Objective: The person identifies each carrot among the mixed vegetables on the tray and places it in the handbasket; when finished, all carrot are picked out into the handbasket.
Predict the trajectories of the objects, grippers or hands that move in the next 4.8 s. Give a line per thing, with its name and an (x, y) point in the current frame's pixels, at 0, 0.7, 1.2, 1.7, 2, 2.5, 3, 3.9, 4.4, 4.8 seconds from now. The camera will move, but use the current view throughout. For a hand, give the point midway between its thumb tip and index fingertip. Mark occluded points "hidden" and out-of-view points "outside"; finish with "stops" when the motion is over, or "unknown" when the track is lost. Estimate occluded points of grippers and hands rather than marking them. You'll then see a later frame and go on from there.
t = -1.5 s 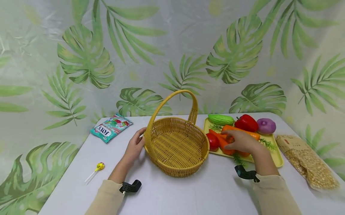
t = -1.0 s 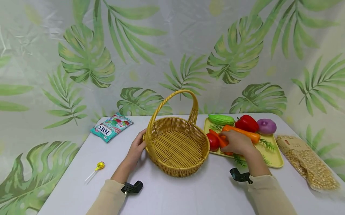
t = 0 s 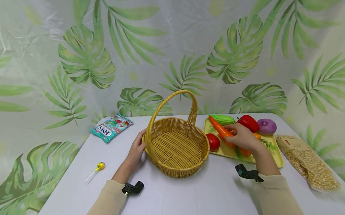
orange carrot with green leaves: (223, 131) (212, 133) (202, 132) (185, 133) (176, 141) (169, 150) (166, 156) stops
right hand: (226, 133) (216, 130) (204, 133) (189, 136) (179, 142) (171, 151) (170, 155) (180, 132) (199, 123) (214, 126)

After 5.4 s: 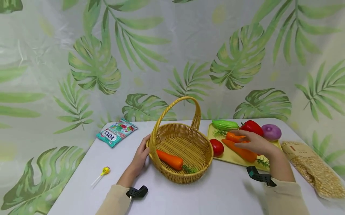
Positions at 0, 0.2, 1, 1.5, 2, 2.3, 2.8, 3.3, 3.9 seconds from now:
orange carrot with green leaves: (241, 151) (241, 151) (240, 152) (239, 152) (239, 145) (237, 140) (229, 134) (216, 131) (201, 130)
right hand: (233, 139) (235, 140) (239, 150) (239, 151) (240, 144) (239, 140) (231, 134) (219, 131) (204, 130)

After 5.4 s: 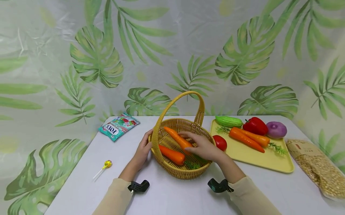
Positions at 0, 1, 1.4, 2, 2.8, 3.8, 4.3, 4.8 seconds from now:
orange carrot with green leaves: (180, 140) (177, 149) stops
right hand: (183, 141) (183, 143) (186, 139) (188, 137) (210, 128) (235, 127) (238, 130) (238, 133)

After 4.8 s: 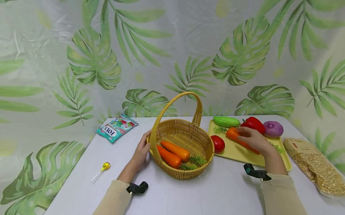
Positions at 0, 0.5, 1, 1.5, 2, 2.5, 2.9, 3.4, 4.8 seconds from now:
orange carrot with green leaves: (239, 139) (234, 141) (233, 141) (233, 135) (229, 131) (219, 126) (206, 128) (196, 130) (186, 144)
right hand: (236, 133) (232, 137) (232, 137) (233, 130) (227, 124) (219, 120) (206, 122) (196, 127) (187, 142)

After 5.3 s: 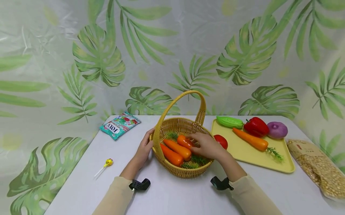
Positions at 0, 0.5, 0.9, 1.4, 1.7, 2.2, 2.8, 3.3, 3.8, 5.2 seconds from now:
right hand: (190, 143) (191, 138) (194, 135) (206, 128) (214, 126) (226, 126) (238, 130) (246, 133) (250, 135) (249, 142)

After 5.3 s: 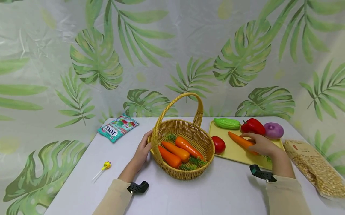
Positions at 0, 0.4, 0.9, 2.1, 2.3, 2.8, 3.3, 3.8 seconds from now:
orange carrot with green leaves: (243, 142) (239, 135) (231, 130) (212, 125) (206, 125) (197, 125) (194, 124) (189, 126)
right hand: (245, 143) (240, 138) (232, 132) (212, 126) (206, 126) (198, 127) (195, 126) (190, 127)

